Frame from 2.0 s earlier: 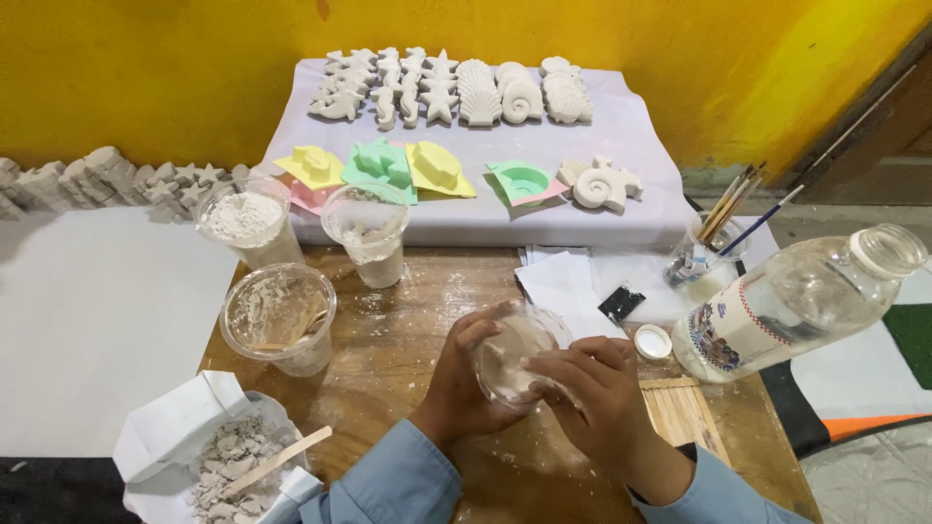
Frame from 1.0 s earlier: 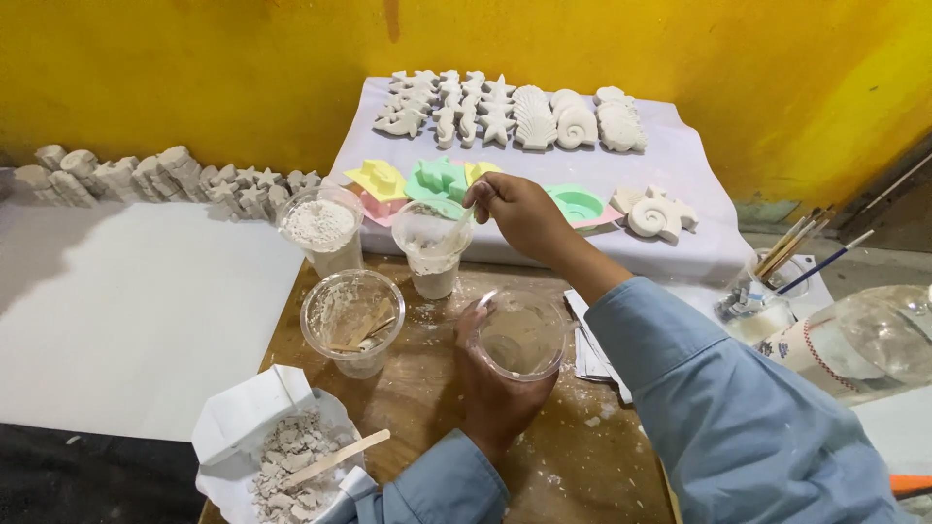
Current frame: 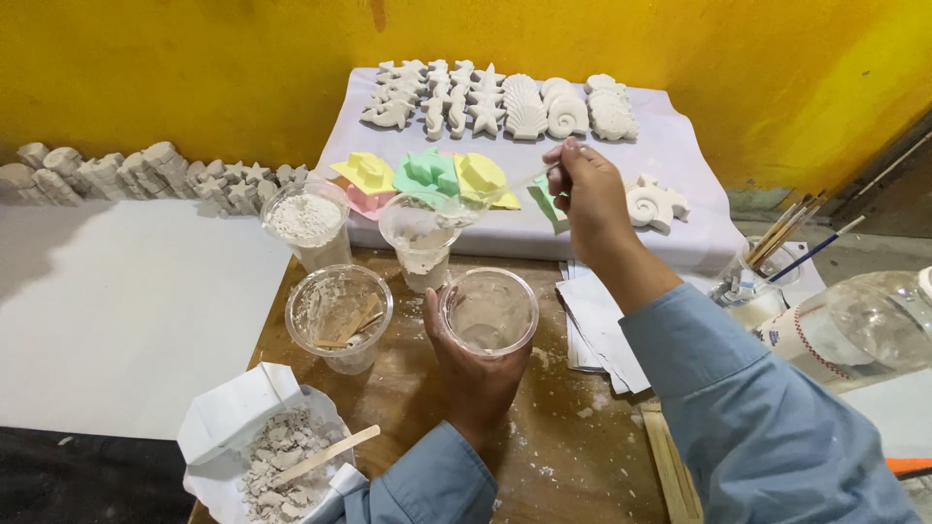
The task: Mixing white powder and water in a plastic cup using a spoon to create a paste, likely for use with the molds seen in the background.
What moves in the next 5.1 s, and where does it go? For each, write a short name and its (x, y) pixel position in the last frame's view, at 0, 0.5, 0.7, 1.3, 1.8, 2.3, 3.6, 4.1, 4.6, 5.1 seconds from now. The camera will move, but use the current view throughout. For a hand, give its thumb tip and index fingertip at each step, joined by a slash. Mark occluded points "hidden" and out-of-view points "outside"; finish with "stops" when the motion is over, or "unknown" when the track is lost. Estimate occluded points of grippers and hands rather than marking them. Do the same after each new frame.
clear plastic cup of paste: (488, 313) (489, 314) (491, 316) (553, 352) (578, 370) (580, 377) (583, 382) stops
clear powder-dusted plastic spoon: (491, 198) (515, 243) (459, 202) (436, 234) stops
left hand: (531, 334)/(430, 296) (530, 333)/(439, 295) (537, 335)/(446, 292) (586, 382)/(525, 338) (595, 410)/(560, 349) (597, 411)/(566, 354) (595, 418)/(570, 360) (598, 421)/(574, 360) (594, 423)/(570, 355) (600, 423)/(573, 361)
right hand: (569, 139)/(550, 163) (578, 193)/(548, 219) (503, 166)/(492, 178) (601, 400)/(602, 339) (590, 393)/(584, 383) (611, 379)/(603, 381) (604, 395)/(592, 403) (601, 395)/(590, 399) (609, 388)/(599, 395) (602, 395)/(592, 401)

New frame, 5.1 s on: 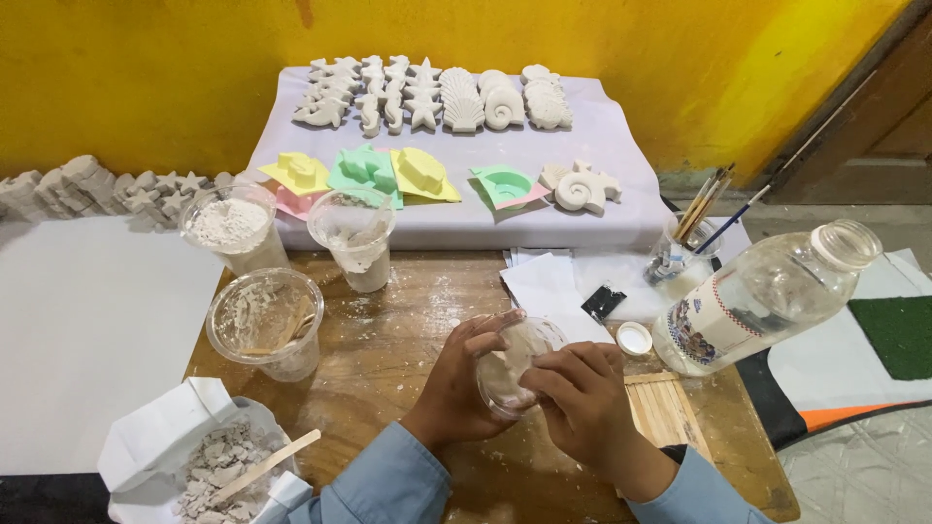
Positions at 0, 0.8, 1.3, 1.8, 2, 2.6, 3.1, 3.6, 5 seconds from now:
paste-coated plastic spoon: (523, 364) (523, 368) (538, 386) (521, 356) (520, 372) (520, 358) (519, 365) (523, 357) (523, 358)
right hand: (536, 376)/(527, 383) (536, 379)/(521, 390) (579, 399)/(562, 399) (538, 363)/(529, 373) (537, 381)/(528, 386) (537, 365)/(522, 375) (537, 372)/(522, 382) stops

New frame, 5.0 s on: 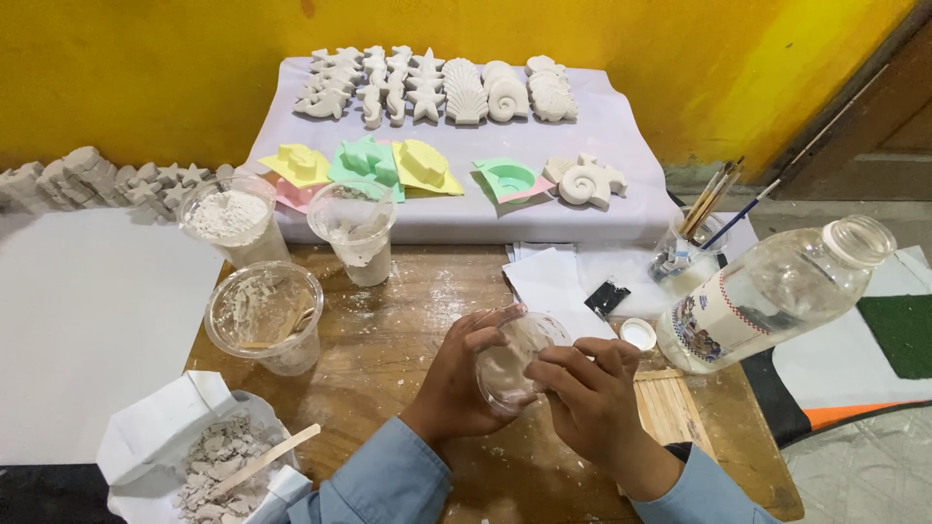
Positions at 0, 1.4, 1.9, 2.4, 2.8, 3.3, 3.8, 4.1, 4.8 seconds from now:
clear plastic cup of paste: (521, 361) (522, 364) (519, 362) (509, 343) (499, 332) (496, 334) (507, 345) (516, 358) (519, 359)
paste-coated plastic spoon: (526, 354) (535, 380) (529, 351) (516, 354) (530, 325) (534, 315) (527, 373) (529, 345) (528, 362)
left hand: (535, 400)/(507, 340) (536, 401)/(506, 341) (537, 400)/(504, 342) (519, 360)/(499, 333) (516, 361)/(495, 327) (526, 366)/(469, 311) (529, 380)/(483, 332) (535, 393)/(496, 343) (536, 394)/(501, 340)
right hand: (543, 369)/(530, 377) (569, 371)/(552, 381) (557, 363)/(534, 371) (542, 344)/(522, 340) (588, 307)/(567, 310) (634, 315)/(606, 312) (568, 369)/(548, 378) (558, 356)/(538, 362) (553, 363)/(533, 375)

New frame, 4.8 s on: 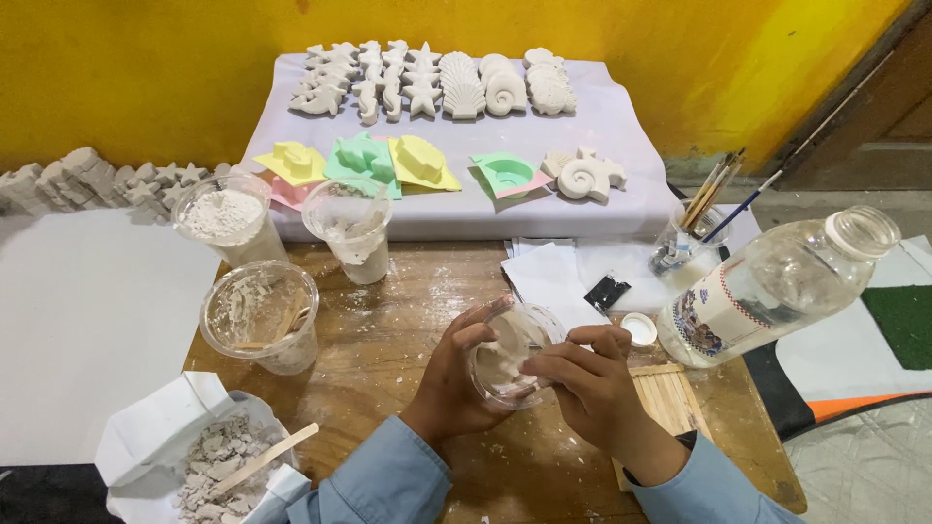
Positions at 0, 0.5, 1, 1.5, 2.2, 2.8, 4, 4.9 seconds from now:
clear plastic cup of paste: (515, 357) (516, 357) (515, 359) (516, 359) (514, 357) (515, 356) (482, 354) (477, 346)
paste-coated plastic spoon: (524, 360) (529, 381) (525, 350) (521, 369) (527, 357) (526, 376) hidden (494, 298)
clear powder-dusted plastic spoon: (360, 221) (360, 221) (360, 221) (360, 221) (360, 221) (360, 221) (358, 195) (355, 208)
left hand: (533, 391)/(496, 337) (532, 395)/(497, 341) (532, 392)/(498, 337) (531, 396)/(497, 344) (531, 392)/(497, 331) (530, 391)/(494, 338) (516, 392)/(447, 325) (514, 384)/(444, 320)
right hand: (550, 360)/(530, 372) (569, 370)/(549, 380) (549, 360)/(531, 369) (547, 369)/(532, 386) (553, 363)/(527, 373) (561, 375)/(537, 379) (365, 140)/(357, 167) (361, 167)/(361, 195)

